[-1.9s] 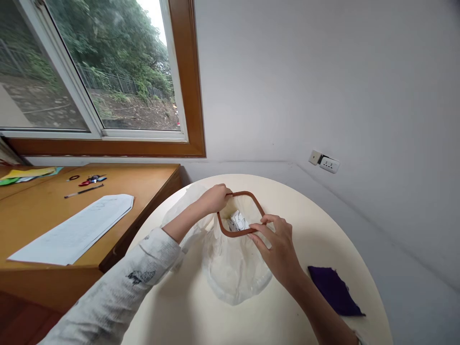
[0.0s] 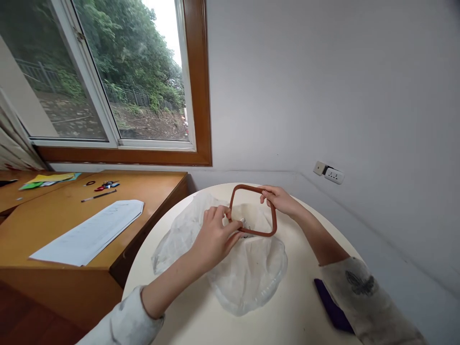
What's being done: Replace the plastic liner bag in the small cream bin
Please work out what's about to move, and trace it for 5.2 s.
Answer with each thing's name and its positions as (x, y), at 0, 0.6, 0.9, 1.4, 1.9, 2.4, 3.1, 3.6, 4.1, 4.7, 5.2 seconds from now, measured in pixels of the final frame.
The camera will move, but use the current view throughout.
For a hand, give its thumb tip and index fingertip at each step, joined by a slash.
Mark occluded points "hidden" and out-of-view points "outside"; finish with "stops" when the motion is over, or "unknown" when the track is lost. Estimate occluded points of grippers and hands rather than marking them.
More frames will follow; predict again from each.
brown plastic rim ring: (253, 210) (247, 219) (247, 220) (247, 220) (250, 213) (249, 203) (245, 201) (246, 219) (247, 222) stops
left hand: (241, 230)/(243, 225) (245, 239)/(247, 241) (244, 240)/(246, 241) (243, 240)/(247, 240) (241, 231)/(246, 231) (227, 213)/(228, 204) (228, 189)/(234, 189) (241, 199)/(241, 205) (241, 204)/(239, 213) stops
right hand: (263, 191)/(254, 190) (248, 201)/(241, 203) (248, 202)/(242, 205) (248, 203)/(242, 208) (252, 196)/(248, 200) (267, 189)/(262, 191) (264, 220)/(257, 216) (254, 237)/(254, 240) (254, 240)/(251, 239) (258, 228)/(249, 227) (255, 211)/(250, 201)

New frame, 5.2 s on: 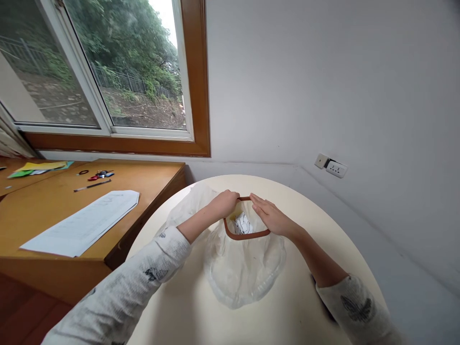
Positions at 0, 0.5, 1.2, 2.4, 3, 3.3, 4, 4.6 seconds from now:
brown plastic rim ring: (247, 218) (246, 218) (247, 217) (236, 189) stops
small cream bin: (245, 244) (245, 244) (244, 244) (236, 209) stops
translucent white liner bag with paper scraps: (244, 264) (244, 264) (244, 259) (238, 221) stops
purple cloth: (332, 306) (332, 306) (332, 306) (332, 306) (337, 304) (342, 304) (286, 289) (223, 271)
left hand: (237, 200)/(237, 206) (227, 191)/(231, 189) (232, 273)/(229, 243) (230, 218)/(220, 202) (242, 266)/(245, 251) (243, 269)/(241, 251) (227, 259)/(229, 259) (210, 252)/(208, 258)
right hand: (254, 204)/(249, 194) (265, 202)/(262, 190) (266, 262)/(264, 242) unknown

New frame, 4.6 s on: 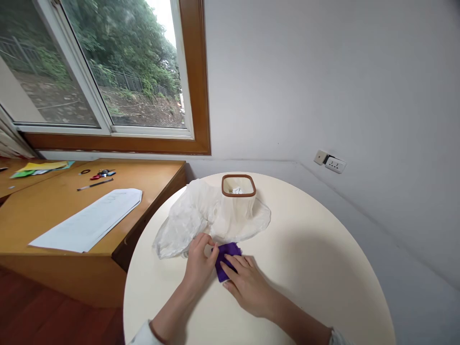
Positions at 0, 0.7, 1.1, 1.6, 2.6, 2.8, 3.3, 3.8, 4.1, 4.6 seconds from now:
purple cloth: (228, 261) (217, 250) stops
left hand: (215, 243)/(213, 249) (211, 241)/(209, 246) (220, 245)/(218, 254) (256, 284)/(265, 274) (271, 309)/(274, 272) unknown
right hand: (226, 284)/(220, 264) (221, 266)/(214, 251) (251, 274)/(243, 250) (279, 288)/(272, 261) (285, 293)/(277, 266) stops

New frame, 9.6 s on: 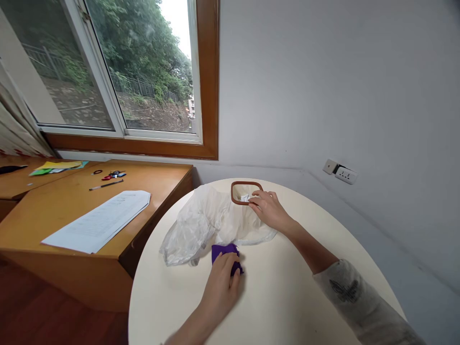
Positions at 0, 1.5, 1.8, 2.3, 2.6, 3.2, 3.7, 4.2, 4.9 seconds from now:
brown plastic rim ring: (247, 193) (249, 194) (249, 194) (255, 194) (255, 194) (254, 195) (253, 192) (254, 193) (257, 181)
purple cloth: (226, 259) (213, 255) stops
left hand: (236, 270)/(242, 264) (233, 272)/(232, 259) stops
right hand: (252, 203)/(248, 203) (253, 206)/(252, 208) (252, 206)/(253, 209) (253, 207)/(254, 208) (254, 209)/(256, 207) (254, 205)/(257, 207) (254, 196)/(259, 202) (253, 197)/(259, 204) (259, 186)/(261, 192)

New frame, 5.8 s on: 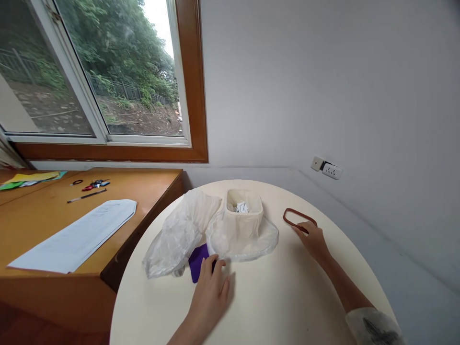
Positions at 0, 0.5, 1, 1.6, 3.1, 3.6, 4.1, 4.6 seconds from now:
brown plastic rim ring: (300, 220) (305, 226) (307, 227) (308, 227) (315, 236) stops
translucent white liner bag with paper scraps: (242, 232) (242, 232) (242, 232) (242, 232) (244, 230) (251, 206) (254, 199) (246, 186)
right hand: (294, 227)/(295, 229) (297, 236)/(297, 238) (298, 237)/(298, 238) (299, 236)/(298, 234) (271, 204)/(271, 208) (287, 180)/(285, 183) (304, 182)/(297, 182) (299, 191)/(294, 191)

